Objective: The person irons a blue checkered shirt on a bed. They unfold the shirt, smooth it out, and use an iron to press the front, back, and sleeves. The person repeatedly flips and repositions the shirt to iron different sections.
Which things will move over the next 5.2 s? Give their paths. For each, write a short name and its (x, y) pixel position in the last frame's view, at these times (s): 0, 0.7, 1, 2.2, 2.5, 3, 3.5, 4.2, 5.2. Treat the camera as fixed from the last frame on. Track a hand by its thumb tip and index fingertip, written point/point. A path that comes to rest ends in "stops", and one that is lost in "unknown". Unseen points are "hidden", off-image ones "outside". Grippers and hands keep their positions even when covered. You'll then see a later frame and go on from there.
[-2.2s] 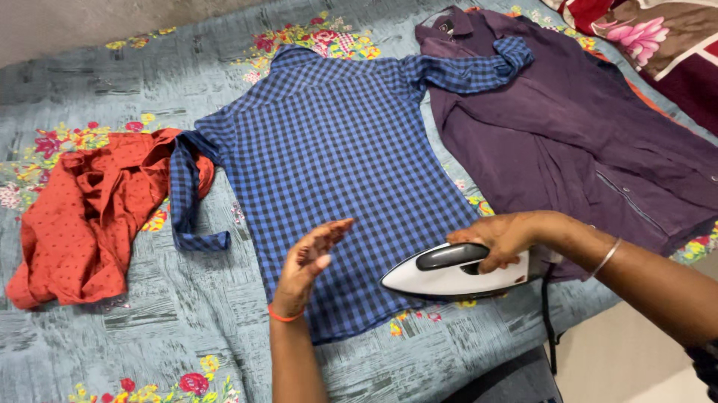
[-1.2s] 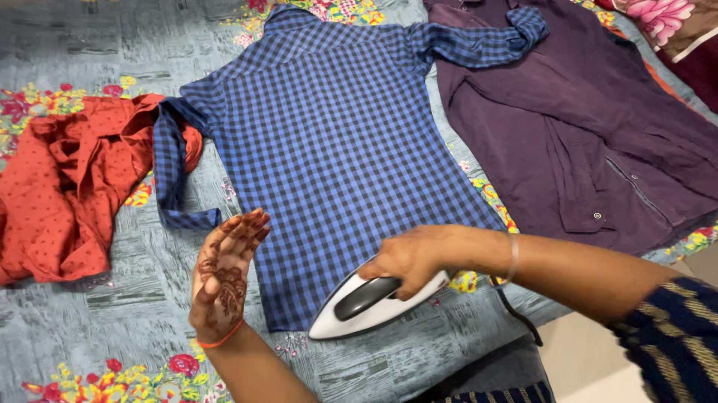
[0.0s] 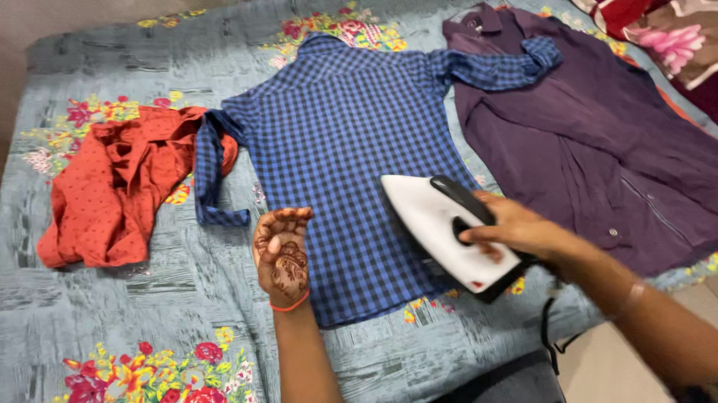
blue checkered shirt: (359, 174) (359, 174) (359, 174) (372, 165) (377, 164) (383, 160) (386, 179) (403, 177) (432, 193)
white and black electric iron: (454, 235) (155, 307) (170, 299) stops
left hand: (274, 239)/(282, 209) (171, 350)/(198, 300) (175, 309)/(198, 265) (295, 227)/(292, 217) (365, 248)/(367, 232) (334, 237)/(330, 222) (372, 242)/(377, 235) (372, 252)/(368, 239) (427, 173)/(402, 152)
right hand: (464, 241)/(458, 208) (224, 267)/(211, 271) (215, 261)/(209, 250) (330, 235)/(321, 229) (370, 187)/(367, 166) (374, 195)/(359, 184) (373, 195)/(369, 174) (365, 256)/(343, 223) (354, 285)/(340, 283)

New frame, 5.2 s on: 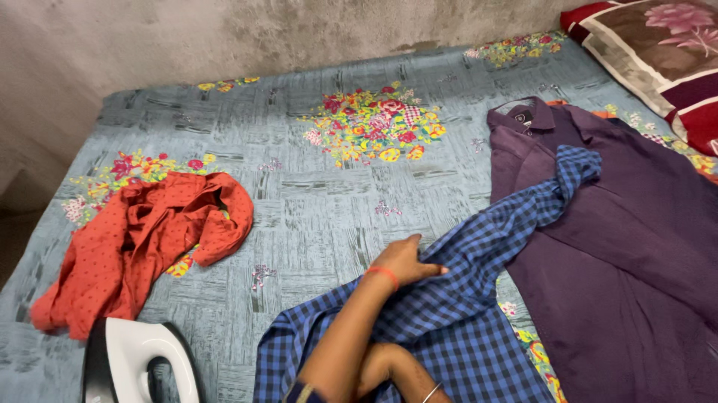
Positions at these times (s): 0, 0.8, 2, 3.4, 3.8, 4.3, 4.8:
blue checkered shirt: (438, 308) (420, 309) (353, 240) (355, 279) (361, 280) (367, 287) (366, 298)
left hand: (439, 274)/(416, 243) (152, 263)/(144, 232) (321, 245)/(322, 249) (278, 373)/(292, 356) outside/(300, 385) outside/(272, 402) outside
right hand: (336, 400)/(323, 388) (527, 298)/(503, 284) (417, 242)/(418, 233) (537, 284)/(561, 268) (474, 340)/(468, 309) (531, 375)/(538, 348) outside/(535, 381)

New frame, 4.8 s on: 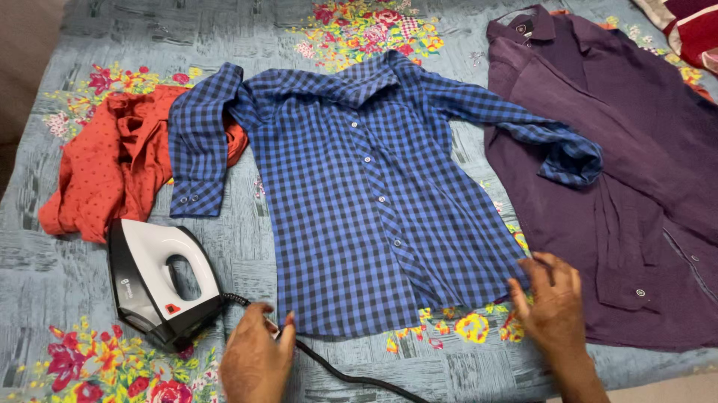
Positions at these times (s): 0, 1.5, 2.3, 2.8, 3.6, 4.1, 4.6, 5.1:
blue checkered shirt: (370, 201) (373, 203) (361, 174) (362, 175) (354, 150) (367, 171) (353, 149) (357, 148)
left hand: (295, 322)/(271, 309) (407, 337)/(411, 310) (436, 210)/(417, 165) (396, 175)/(378, 147) (398, 180)/(368, 148) stops
right hand: (513, 284)/(525, 261) (513, 275)/(502, 252) (483, 119)/(480, 97) (490, 71)/(484, 54) (392, 39)/(383, 28) (445, 87)/(449, 83) (398, 54)/(382, 24) (388, 85)/(389, 75)

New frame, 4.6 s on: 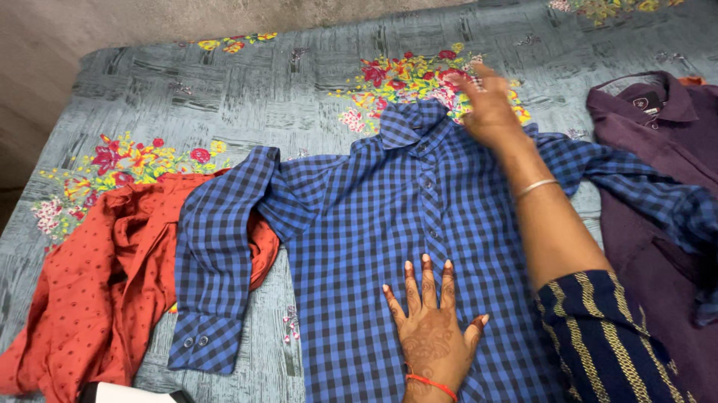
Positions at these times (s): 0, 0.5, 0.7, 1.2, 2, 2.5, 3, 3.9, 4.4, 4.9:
blue checkered shirt: (421, 257) (424, 253) (423, 252) (429, 242) (429, 247) (427, 249) (425, 243) (437, 253) (462, 311) (480, 312)
left hand: (488, 318)/(445, 260) (487, 319)/(447, 262) (489, 320)/(444, 262) (488, 320)/(446, 262) (485, 326)/(447, 267) (490, 323)/(448, 265) (489, 320)/(448, 259) (473, 312)/(439, 265) (475, 303)/(441, 256) (454, 347)/(461, 327)
right hand: (471, 118)/(455, 83) (455, 154)/(458, 142) (470, 113)/(469, 114) (453, 112)/(446, 100) (303, 166)/(286, 147) (507, 132)/(518, 122) (480, 115)/(479, 105) (247, 285)/(223, 277) (475, 272)/(453, 246) outside/(556, 326)

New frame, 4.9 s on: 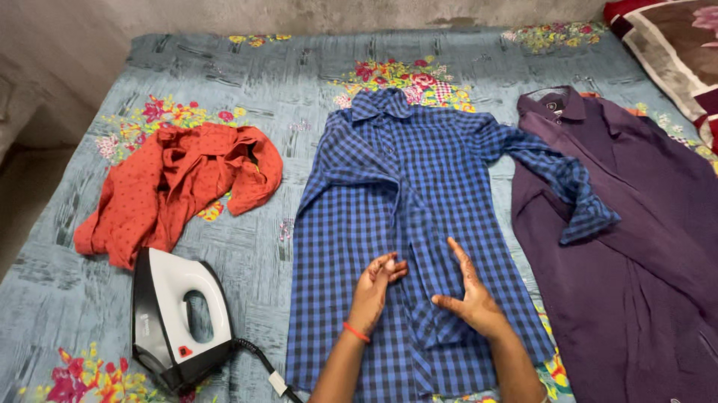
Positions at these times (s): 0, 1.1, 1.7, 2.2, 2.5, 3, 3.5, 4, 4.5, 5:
blue checkered shirt: (404, 235) (396, 248) (399, 235) (401, 224) (397, 221) (392, 240) (395, 243) (400, 246) stops
white and black electric iron: (182, 317) (182, 317) (182, 317) (182, 317) (182, 317) (182, 317) (182, 317) (182, 317) (174, 314) (363, 275)
left hand: (386, 265)/(395, 258) (360, 256)/(348, 242) (306, 185)/(277, 173) (361, 158)/(343, 141) (356, 153)/(343, 133) (407, 266)/(400, 224) (453, 375)/(461, 329) (288, 281)/(258, 256) (222, 305)/(203, 273) (357, 259)/(329, 223)
right hand: (432, 302)/(454, 244) (492, 342)/(470, 313) (497, 350)/(472, 332) (495, 350)/(473, 341) (493, 350)/(476, 347) (486, 330)/(481, 326) (483, 285)/(488, 282) (405, 316)/(409, 312) (402, 316)/(406, 312) (440, 278)/(434, 280)

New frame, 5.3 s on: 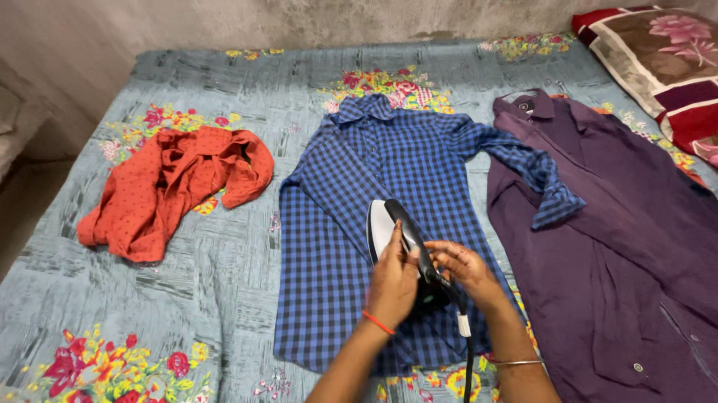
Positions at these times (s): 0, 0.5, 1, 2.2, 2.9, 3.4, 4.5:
blue checkered shirt: (381, 229) (381, 229) (381, 229) (381, 229) (366, 224) stops
white and black electric iron: (404, 252) (381, 230) (347, 176) (482, 310) stops
left hand: (413, 254)/(395, 226) (392, 293)/(356, 255) (396, 294)/(374, 249) (404, 294)/(378, 253) (363, 287)/(359, 235) (310, 269)/(297, 254) (274, 284)/(282, 257)
right hand: (441, 257)/(427, 247) (387, 229)/(390, 209) (347, 166)/(355, 159) (529, 231)/(544, 206) (386, 338)/(369, 293) (367, 283)/(366, 262) (361, 288)/(362, 266)

